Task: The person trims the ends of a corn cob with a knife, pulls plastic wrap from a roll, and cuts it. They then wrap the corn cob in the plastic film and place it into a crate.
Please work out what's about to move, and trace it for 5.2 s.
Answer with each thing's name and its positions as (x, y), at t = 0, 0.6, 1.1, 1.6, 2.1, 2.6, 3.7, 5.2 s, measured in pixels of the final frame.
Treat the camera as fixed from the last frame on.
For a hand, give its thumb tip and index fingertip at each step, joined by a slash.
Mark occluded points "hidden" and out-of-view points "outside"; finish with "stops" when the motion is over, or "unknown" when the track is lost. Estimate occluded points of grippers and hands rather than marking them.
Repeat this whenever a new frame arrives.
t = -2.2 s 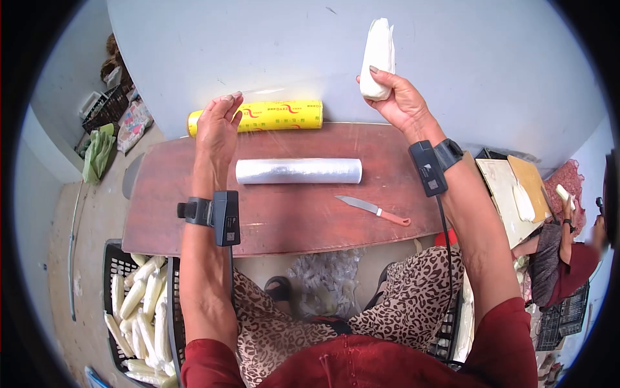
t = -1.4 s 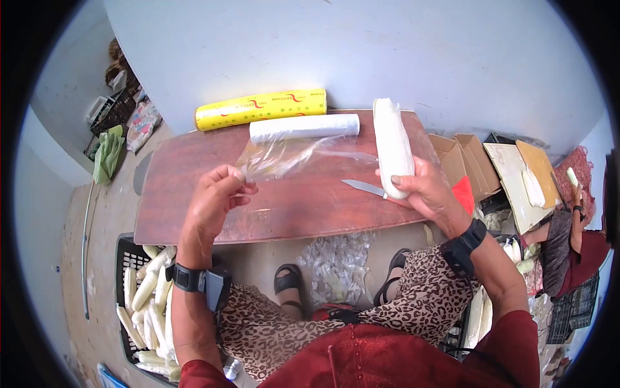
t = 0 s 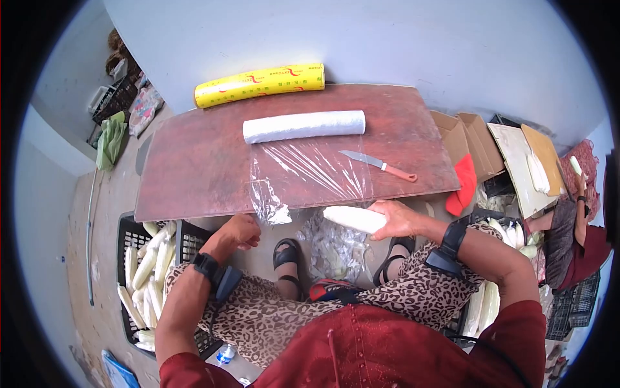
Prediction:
white husked corn cob: (356, 219) (355, 220) (355, 222) (355, 225) (339, 252) (301, 197) (300, 192) (302, 183)
left hand: (260, 230)/(258, 233) (258, 215)/(260, 219) (256, 225)/(258, 225) (260, 209)/(263, 219) (262, 219)/(263, 222) (259, 222)/(261, 223) (249, 201)/(253, 205) (246, 158)/(242, 156)
right hand: (373, 240)/(368, 216) (373, 241)/(365, 217) (373, 241)/(365, 217) (373, 242)/(364, 219) (367, 255)/(348, 238) (325, 209)/(309, 183) (327, 200)/(313, 178) (322, 183)/(311, 170)

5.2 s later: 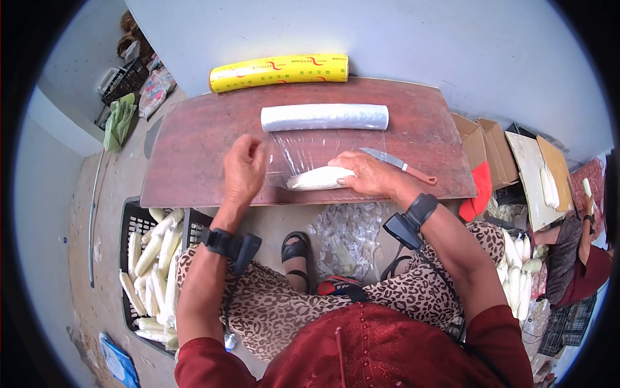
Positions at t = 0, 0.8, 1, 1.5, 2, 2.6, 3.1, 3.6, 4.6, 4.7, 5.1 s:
left hand: (265, 148)/(260, 147) (328, 185)/(324, 171) (328, 185)/(324, 171) (325, 185)/(323, 169) (321, 187)/(317, 174) (321, 188)/(321, 173) (319, 188)/(320, 175) (319, 186)/(321, 174) (300, 179)/(290, 178) (287, 178)/(280, 181) (258, 169)/(253, 172)
right hand: (342, 181)/(332, 166) (368, 193)/(369, 146) (372, 207)/(375, 156) (382, 166)/(381, 162) (390, 156)/(390, 155) (378, 161)/(379, 162) (377, 178)/(371, 166) (378, 155)/(379, 158) (345, 192)/(340, 164) stops

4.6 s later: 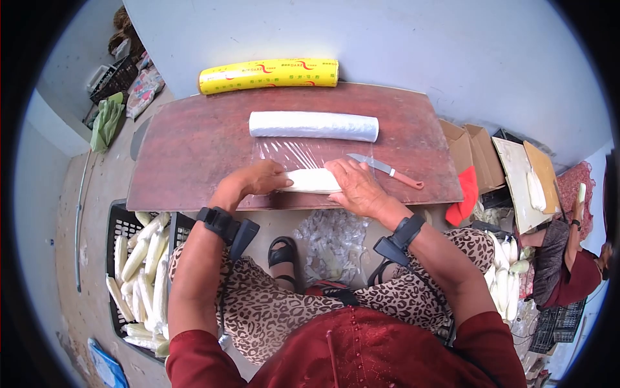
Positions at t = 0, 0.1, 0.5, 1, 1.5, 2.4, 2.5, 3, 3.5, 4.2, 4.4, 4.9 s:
left hand: (288, 184)/(278, 183) (275, 183)/(267, 185) (245, 173)/(240, 176) (311, 181)/(311, 160) (311, 197)/(301, 176) (296, 196)/(291, 174) (291, 196)/(286, 176) (280, 192)/(277, 180) (273, 165)/(279, 151) (271, 188)/(258, 177) (245, 161)/(245, 151) (311, 189)/(312, 161)
right hand: (333, 198)/(328, 170) (334, 198)/(330, 171) (335, 197)/(331, 171) (337, 196)/(330, 172) (341, 196)/(332, 171) (345, 194)/(343, 173) (358, 191)/(355, 174) (333, 194)/(322, 163) (338, 192)/(327, 167) (333, 187)/(336, 172) (332, 185)/(338, 171) (331, 188)/(338, 165)

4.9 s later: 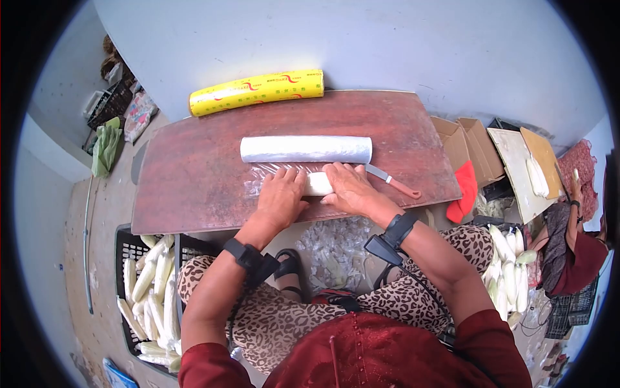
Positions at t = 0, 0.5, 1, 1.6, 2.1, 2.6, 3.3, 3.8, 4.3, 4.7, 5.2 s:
knife with orange handle: (387, 178) (387, 178) (394, 179) (337, 162) (285, 164) (274, 172) (308, 169) (390, 171) (427, 168) (409, 173) (409, 168)
left hand: (304, 203)/(303, 175) (303, 197)/(302, 177) (300, 196)/(301, 178) (295, 199)/(300, 176) (294, 199)/(300, 173) (293, 201)/(292, 184) (294, 201)/(303, 174) (295, 200)/(303, 175) (310, 204)/(310, 173) stops
right hand: (325, 199)/(329, 176) (359, 186)/(363, 171) (402, 184)/(408, 180) (357, 161)/(359, 162) (303, 164)/(306, 162) (286, 174)/(292, 170) (321, 170)/(323, 169) (406, 174)/(399, 173) (433, 173)/(434, 172) (407, 176)/(412, 169) (340, 160)/(337, 136)

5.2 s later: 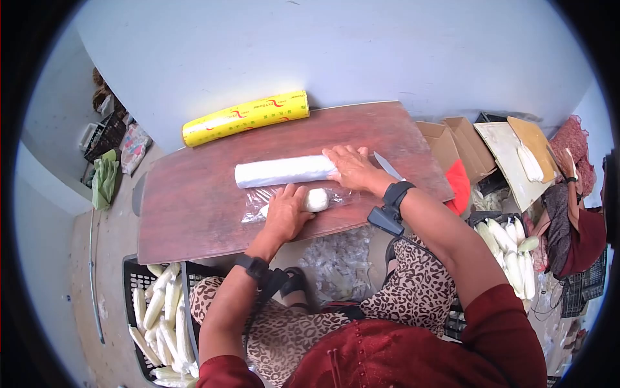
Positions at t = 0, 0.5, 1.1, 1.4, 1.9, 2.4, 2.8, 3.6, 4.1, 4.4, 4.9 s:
white husked corn cob: (296, 203) (300, 218) (298, 223) (295, 220) (305, 259) (299, 234) (304, 227) (319, 215) (328, 219) (339, 221) (331, 216)
left hand: (311, 216)/(306, 191) (308, 234)/(309, 205) (300, 238)/(302, 212) (306, 231)/(301, 211) (315, 245)/(315, 259) (303, 235)/(311, 235) (305, 232)/(313, 229) (326, 223)/(325, 214) (332, 223)/(334, 218) (342, 222)/(344, 225) (328, 212)/(336, 221)
right hand: (331, 177)/(326, 154) (332, 179)/(323, 155) (311, 179)/(301, 157) (314, 182)/(296, 162) (310, 183)/(298, 159) (330, 186)/(330, 182) (359, 174)/(359, 175) (356, 187)/(359, 194) (376, 166)/(369, 158) (376, 167)/(375, 168) (416, 132)/(414, 126)

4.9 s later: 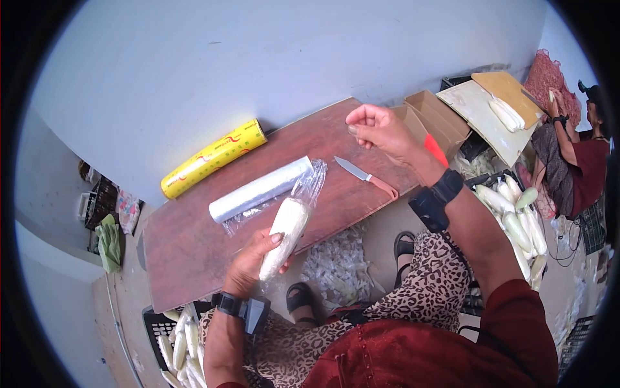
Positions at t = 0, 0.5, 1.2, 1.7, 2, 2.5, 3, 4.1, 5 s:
white husked corn cob: (286, 237) (291, 239) (287, 233) (291, 221) (296, 220) (295, 231) (297, 229) (289, 248) (288, 248)
left hand: (278, 235)/(296, 239) (286, 244)/(299, 239) (290, 239)/(293, 226) (296, 240)/(281, 214) (301, 239)/(289, 213) (290, 225)/(297, 217) (300, 225)/(302, 209) (299, 227)/(303, 214) (310, 239)/(303, 222)
right hand: (351, 130)/(348, 124) (315, 181)/(318, 173) (327, 163)/(320, 152) (314, 179)/(322, 195) (316, 188)/(316, 189) (313, 189)/(311, 191) (317, 190)/(310, 192) (311, 206)/(302, 197) (307, 207)/(307, 205)

